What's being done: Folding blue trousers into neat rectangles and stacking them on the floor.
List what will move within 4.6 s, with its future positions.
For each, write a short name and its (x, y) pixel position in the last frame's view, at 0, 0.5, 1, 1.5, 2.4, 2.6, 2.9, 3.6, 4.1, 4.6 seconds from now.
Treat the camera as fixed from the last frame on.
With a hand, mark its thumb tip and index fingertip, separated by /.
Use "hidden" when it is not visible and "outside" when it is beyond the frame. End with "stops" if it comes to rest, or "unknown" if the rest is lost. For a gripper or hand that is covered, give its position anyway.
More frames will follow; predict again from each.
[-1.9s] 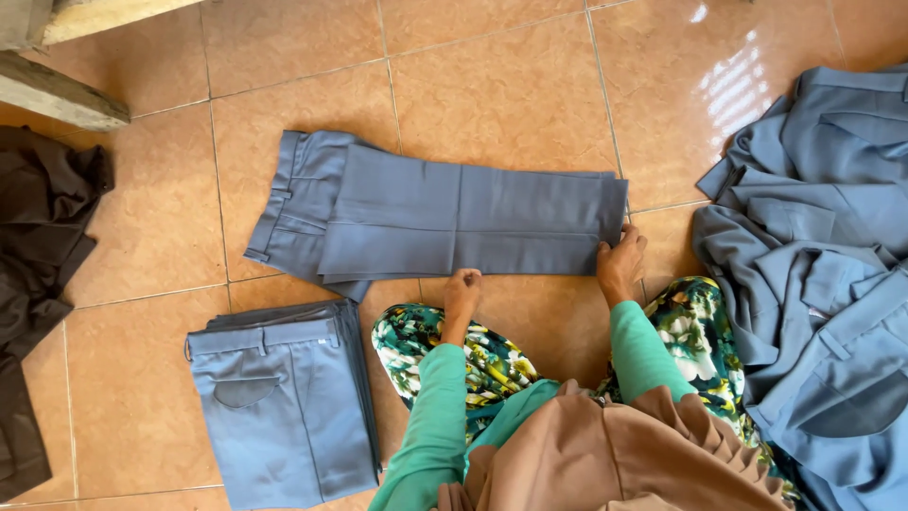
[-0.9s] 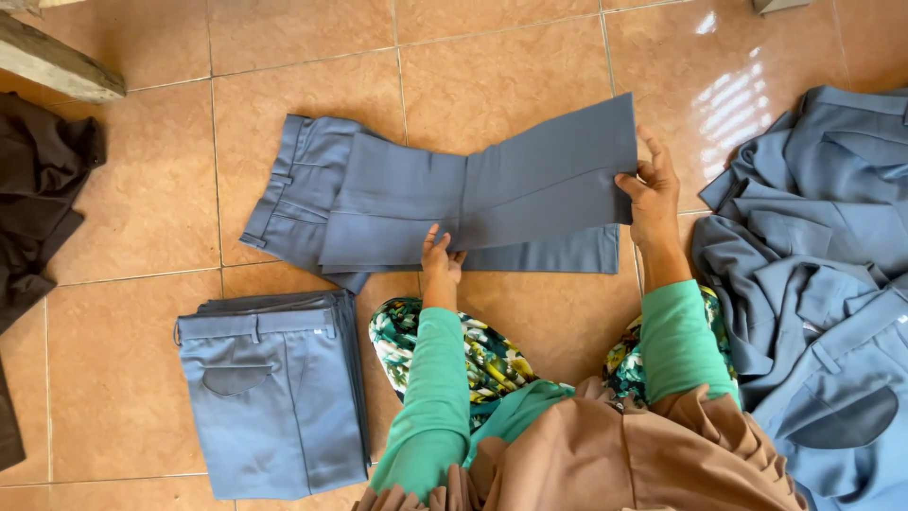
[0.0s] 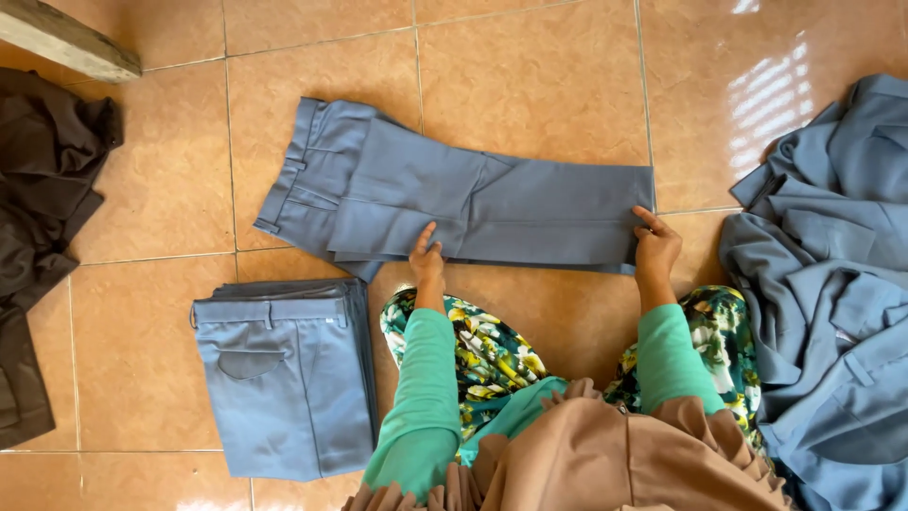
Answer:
blue trousers: (451, 202) (455, 204) (514, 210) (509, 213) (528, 206) (594, 207) (559, 208) (542, 213) (502, 235) (526, 233)
left hand: (436, 242)/(430, 224) (447, 252)/(434, 238) (526, 250)/(527, 228) (571, 240)/(581, 240) (525, 267)/(523, 240) (599, 274)/(602, 251) (471, 234)/(488, 231) (483, 261)/(451, 248) (474, 271)/(471, 264) (534, 277)/(537, 289)
right hand: (634, 230)/(636, 209) (608, 232)/(643, 226) (749, 208)/(760, 200) (641, 190)/(653, 172) (681, 218)/(692, 203) (737, 202)/(741, 180) (542, 229)/(549, 189) (563, 307)/(570, 261) (558, 300)/(546, 265) (546, 278)/(566, 283)

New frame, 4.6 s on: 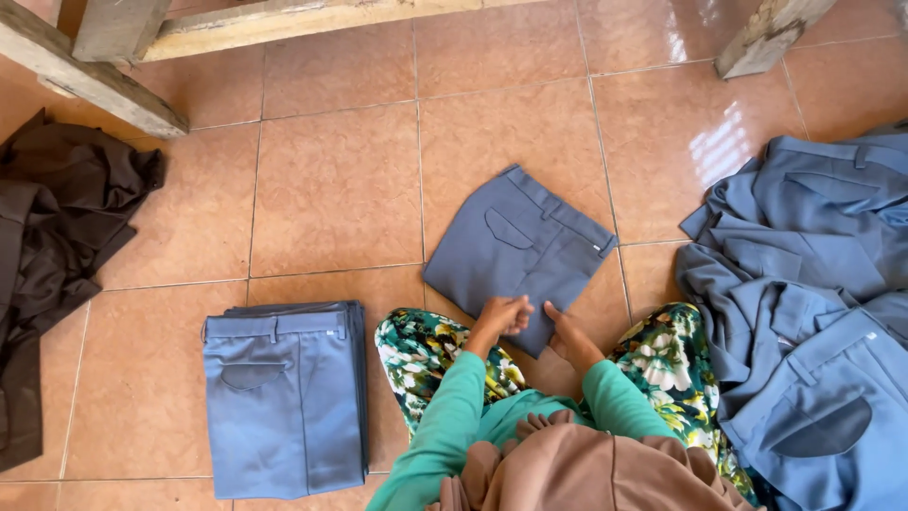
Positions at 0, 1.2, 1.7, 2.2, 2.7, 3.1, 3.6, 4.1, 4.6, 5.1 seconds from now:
blue trousers: (519, 255) (509, 285) (271, 359) (293, 398) (297, 396) (282, 399) stops
left hand: (527, 296)/(531, 308) (470, 318)/(461, 306) (269, 458)/(239, 449) (295, 490)/(272, 499) (299, 486)/(273, 506) (270, 428)/(235, 428) (320, 358)/(293, 346) (386, 298)/(363, 284) (520, 271)/(506, 249) (779, 360)/(792, 328)
right hand: (536, 287)/(556, 299) (579, 259)/(592, 267) (323, 290)/(331, 259) (334, 351)/(338, 318) (338, 350)/(344, 313) (331, 317)/(312, 300) (334, 357)/(307, 337) (395, 301)/(387, 270) (522, 276)/(532, 246) (769, 364)/(818, 349)

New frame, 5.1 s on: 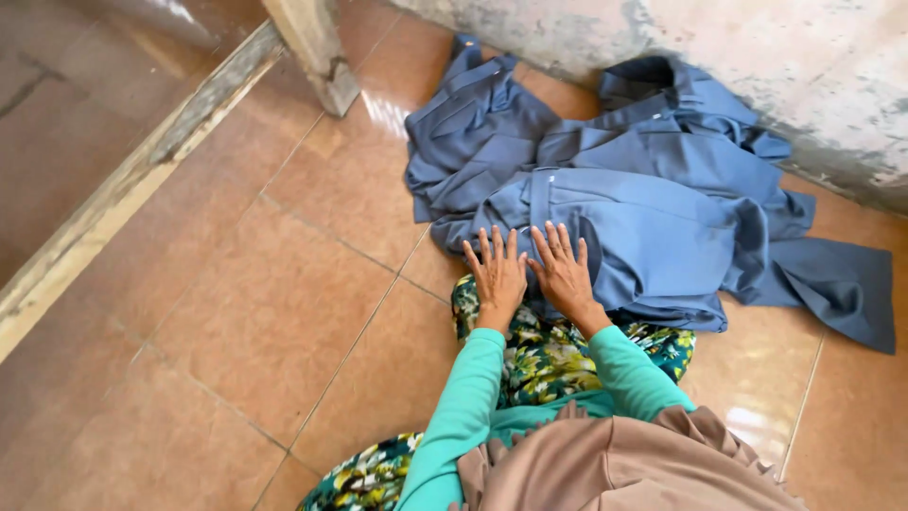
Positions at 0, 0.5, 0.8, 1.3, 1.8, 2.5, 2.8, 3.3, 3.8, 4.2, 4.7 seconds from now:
blue trousers: (645, 244) (645, 244) (639, 236) (636, 220) (603, 236) (589, 216) (574, 192) (541, 226) (417, 279) (379, 318) (361, 353)
left hand: (527, 255)/(513, 231) (548, 210)/(537, 195) (558, 186)/(538, 148) (598, 257)/(591, 245) (503, 200)/(489, 194) (472, 148)/(471, 130) (404, 126)/(413, 112) (379, 329)/(384, 332) (260, 468)/(265, 467) (297, 411)/(326, 420) (263, 494)/(289, 501)
right hand: (527, 262)/(533, 229) (579, 187)/(585, 169) (574, 182)/(575, 169) (618, 251)/(609, 250) (522, 196)/(518, 185) (574, 170)/(582, 165) (554, 111)/(565, 112) (472, 263)/(472, 265) (372, 366)/(371, 369) (327, 416)/(335, 420) (392, 382)/(386, 374)

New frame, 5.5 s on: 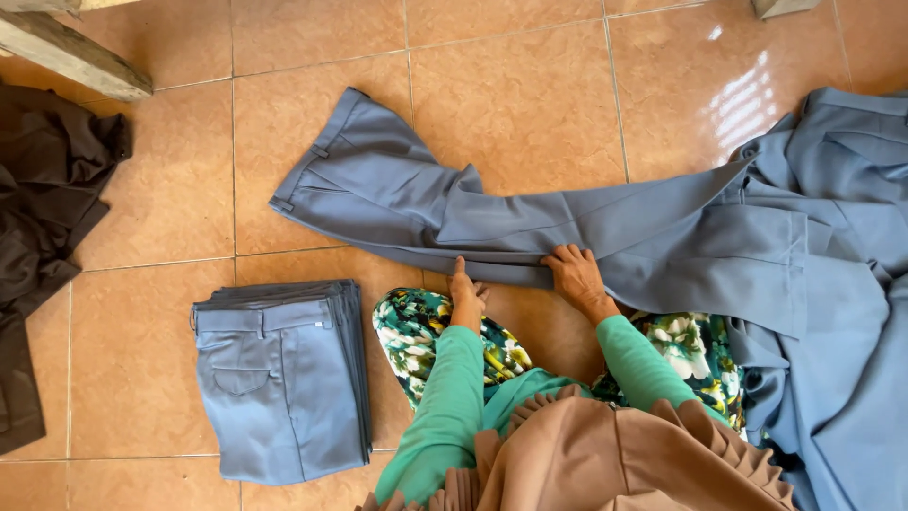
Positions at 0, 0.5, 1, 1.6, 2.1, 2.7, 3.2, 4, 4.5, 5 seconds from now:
blue trousers: (532, 234) (537, 254) (491, 214) (464, 211) (455, 211) (453, 216) (465, 213) (499, 214) (506, 213) (513, 218)
left hand: (458, 251)/(455, 276) (461, 224)/(485, 254) (407, 227)/(426, 220) (460, 235)/(459, 261) (424, 232)/(438, 242) (433, 232)/(435, 257) (446, 235)/(448, 251) (529, 282)/(528, 273) (535, 282)/(533, 278) (542, 299)/(541, 294)
right hand: (550, 264)/(546, 265) (535, 303)/(541, 306) (540, 262)/(540, 263) (634, 235)/(671, 220) (629, 273)/(645, 250) (609, 290)/(646, 279) (619, 262)/(639, 248) (710, 240)/(714, 211) (703, 243)/(717, 219) (733, 233)/(743, 209)

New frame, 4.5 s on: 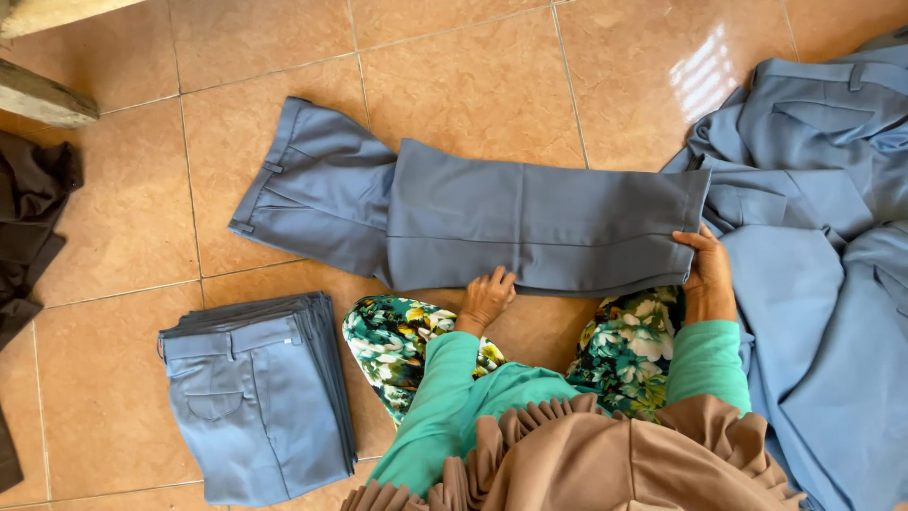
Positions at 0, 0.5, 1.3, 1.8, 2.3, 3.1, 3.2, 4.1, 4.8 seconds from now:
blue trousers: (475, 220) (483, 225) (460, 217) (458, 215) (458, 211) (466, 207) (463, 203) (462, 213) (472, 218)
left hand: (512, 285)/(509, 282) (520, 302)/(519, 297) (441, 219)/(464, 230) (458, 243)/(445, 237) (611, 206)/(622, 201) (599, 158)/(589, 153) (592, 151)/(580, 154) (518, 224)/(505, 202) (422, 159)/(416, 149)
right hand: (671, 234)/(683, 210) (697, 225)/(706, 199) (498, 225)/(505, 197) (606, 242)/(622, 233) (596, 248)/(602, 249) (593, 252)/(599, 257) (592, 253)/(598, 264) (611, 222)/(616, 216) (585, 231)/(584, 205)

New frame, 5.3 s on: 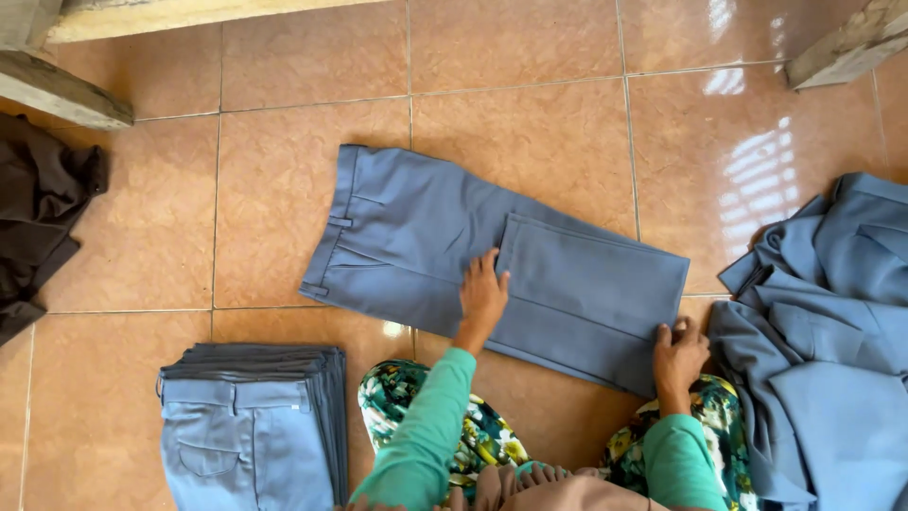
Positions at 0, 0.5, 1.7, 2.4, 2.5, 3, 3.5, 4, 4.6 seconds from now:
blue trousers: (497, 270) (530, 290) (515, 287) (496, 328) (471, 338) (527, 291) (526, 291) (518, 311) (451, 356)
left hand: (506, 275)/(496, 251) (529, 336)/(531, 303) (444, 319)/(406, 299) (453, 376)/(454, 363) (449, 375)/(434, 354) (521, 338)/(511, 322) (541, 359)/(534, 362) (522, 383)/(497, 379) (390, 431)/(383, 404)
right hand: (663, 326)/(687, 317) (686, 340)/(706, 314) (547, 387)/(562, 348) (573, 391)/(560, 354) (559, 395)/(542, 361) (572, 376)/(598, 351) (570, 381)/(579, 385) (583, 319)/(583, 319) (515, 267)/(530, 262)

